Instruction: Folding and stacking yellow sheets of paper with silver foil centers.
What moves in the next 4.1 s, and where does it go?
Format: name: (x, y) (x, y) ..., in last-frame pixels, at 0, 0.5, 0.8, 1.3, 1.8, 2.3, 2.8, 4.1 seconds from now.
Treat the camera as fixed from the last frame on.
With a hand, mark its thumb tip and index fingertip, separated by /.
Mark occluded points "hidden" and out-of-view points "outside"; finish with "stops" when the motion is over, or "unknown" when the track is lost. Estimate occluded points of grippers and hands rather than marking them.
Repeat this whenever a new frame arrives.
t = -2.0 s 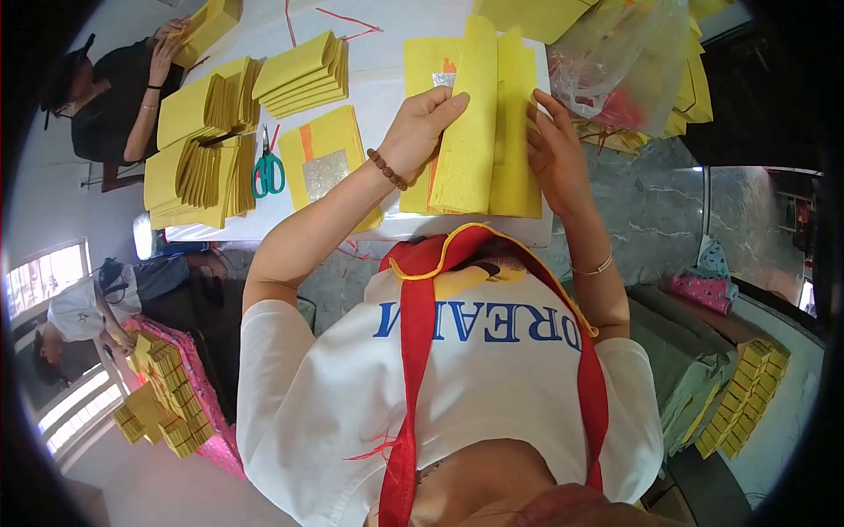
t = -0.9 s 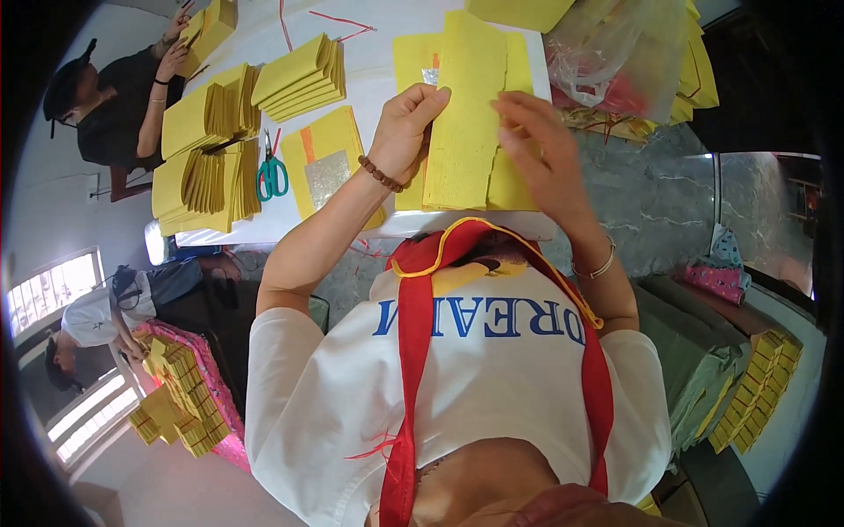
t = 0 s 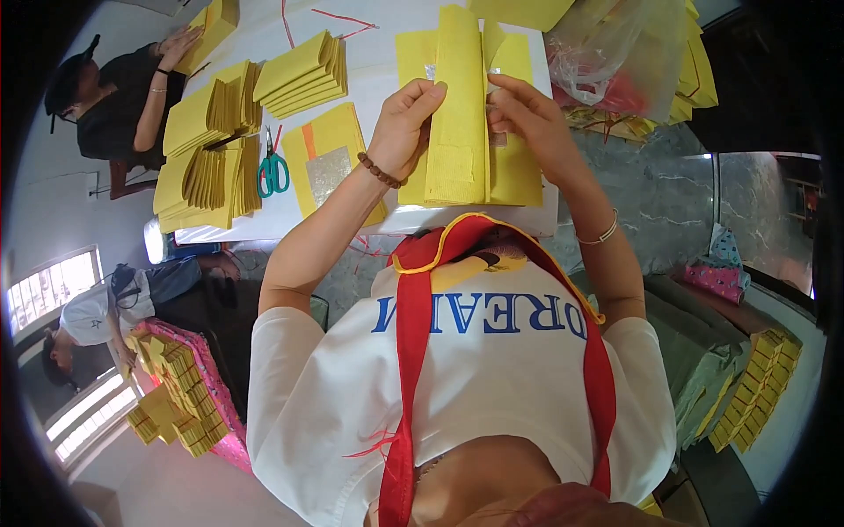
right hand: (495, 100)/(485, 85) (519, 75)/(506, 68) (510, 88)/(496, 73) (526, 104)/(537, 65) (520, 108)/(525, 78) (508, 108)/(495, 88) (532, 102)/(541, 68) (516, 101)/(503, 87)

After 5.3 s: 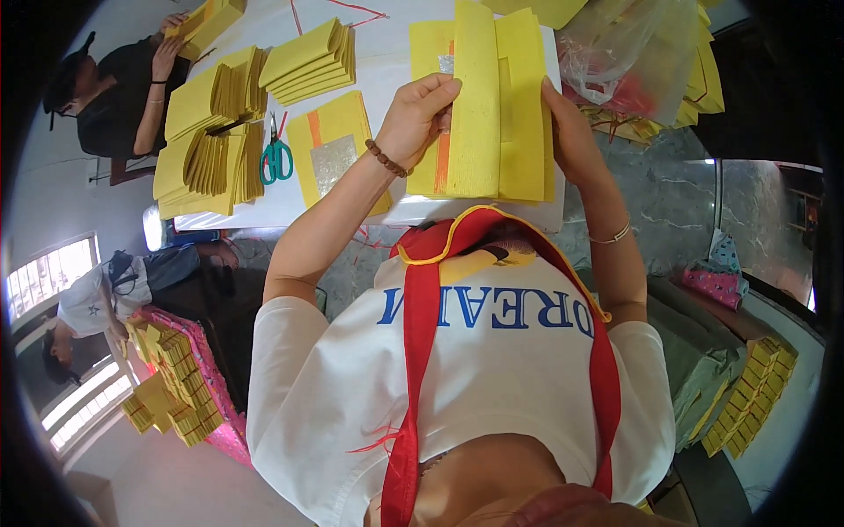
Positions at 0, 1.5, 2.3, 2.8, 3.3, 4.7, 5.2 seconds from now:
right hand: (541, 84)/(512, 87) (544, 83)/(512, 90) (543, 83)/(512, 88) (530, 96)/(510, 90) (538, 86)/(509, 87) (536, 95)/(511, 90) (528, 97)/(508, 91)

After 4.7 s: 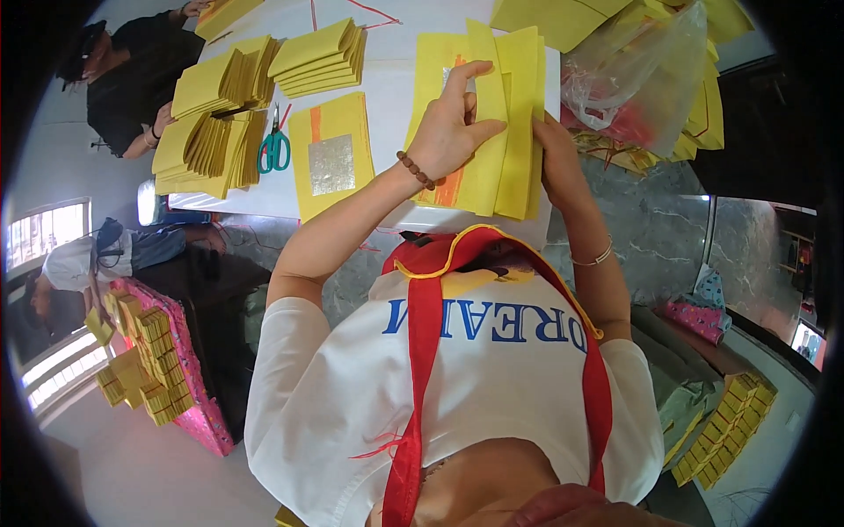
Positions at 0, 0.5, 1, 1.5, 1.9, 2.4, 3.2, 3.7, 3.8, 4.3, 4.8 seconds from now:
left hand: (497, 125)/(484, 72) (501, 108)/(503, 95) (512, 117)/(502, 99) (494, 108)/(488, 110) (490, 106)/(486, 103) (507, 115)/(503, 105) (495, 107)/(493, 107) (488, 106)/(483, 84) (488, 107)/(489, 82) (500, 109)/(497, 101) (487, 102)/(487, 86)
right hand: (531, 114)/(508, 107) (523, 115)/(504, 107) (520, 119)/(502, 108) stops

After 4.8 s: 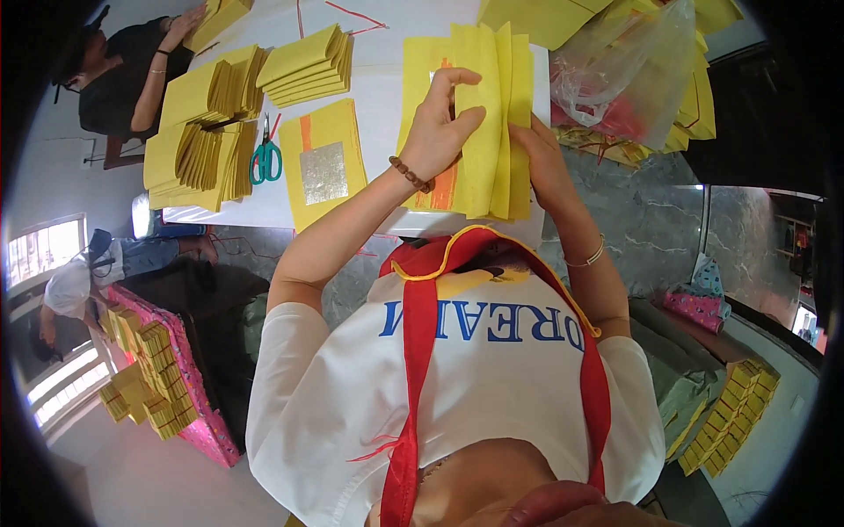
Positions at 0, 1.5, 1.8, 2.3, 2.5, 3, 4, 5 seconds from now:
left hand: (478, 104)/(477, 87) (484, 106)/(490, 101) (494, 108)/(490, 101) (493, 109)/(491, 104) (492, 108)/(490, 105) (481, 105)/(480, 109) (491, 105)/(488, 89) (473, 100)/(478, 76)
right hand: (511, 124)/(492, 110) (516, 116)/(502, 100) (483, 137)/(497, 97) (487, 137)/(498, 95) (489, 137)/(497, 94) (496, 137)/(498, 96) (487, 139)/(497, 95) (486, 140)/(496, 98)

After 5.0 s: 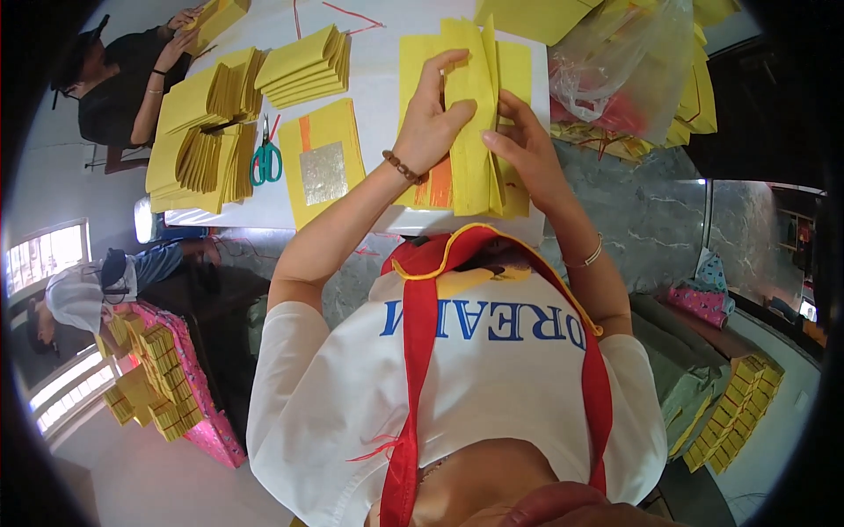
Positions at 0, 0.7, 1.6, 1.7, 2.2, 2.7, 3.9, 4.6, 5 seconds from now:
bunch of yellow foil-centered paper sheets: (466, 121) (465, 120) (465, 121) (463, 120) (465, 118) (465, 116) (493, 38) (476, 132) (461, 148)
left hand: (470, 96)/(473, 72) (485, 98)/(484, 88) (480, 93)/(487, 92) (485, 92)/(487, 94) (483, 94)/(479, 74) (453, 71)/(455, 53) outside (442, 151)/(453, 126) (427, 185)/(444, 164)
right hand: (484, 135)/(493, 93) (487, 130)/(494, 91) (508, 118)/(497, 104) (492, 127)/(493, 112) (500, 116)/(499, 97) (504, 115)/(497, 95) (554, 20)/outside (538, 148)/(559, 97) (508, 191)/(494, 164)

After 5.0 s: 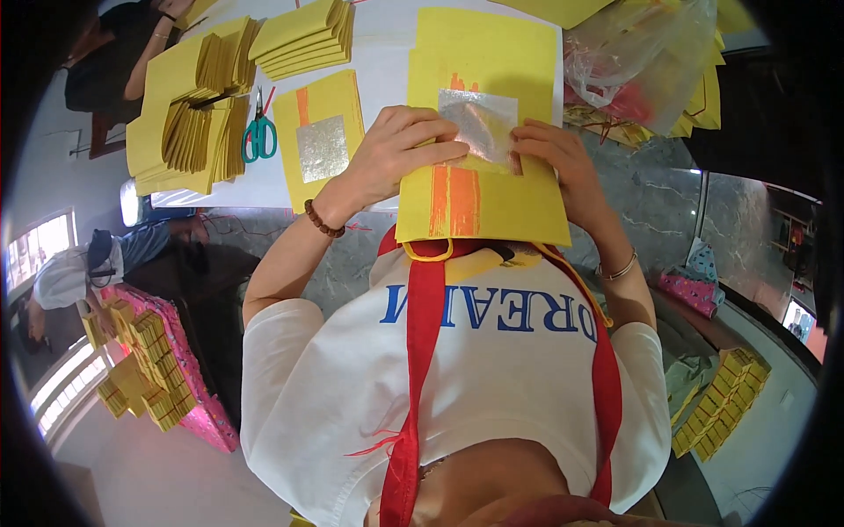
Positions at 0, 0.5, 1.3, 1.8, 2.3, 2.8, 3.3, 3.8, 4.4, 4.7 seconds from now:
bunch of yellow foil-centered paper sheets: (480, 129) (479, 124) (480, 117) (482, 92) (481, 80) (481, 80) (482, 82) (481, 79) (488, 74) (488, 72)
left hand: (442, 166)/(462, 145) (437, 172)/(458, 147) (438, 154)/(452, 143) (431, 110)/(422, 80) (428, 110)/(401, 63) (431, 109)/(406, 66) (453, 95)/(452, 42) (503, 140)/(511, 89) (496, 152)/(497, 113) (486, 139)/(490, 116)
right hand: (526, 177)/(515, 148) (522, 181)/(513, 154) (529, 156)/(517, 137) (528, 134)/(529, 101) (525, 137)/(529, 110) (522, 132)/(524, 109) (522, 132)/(524, 109) (528, 144)/(540, 113) (513, 186)/(514, 132) (567, 145)/(560, 110)

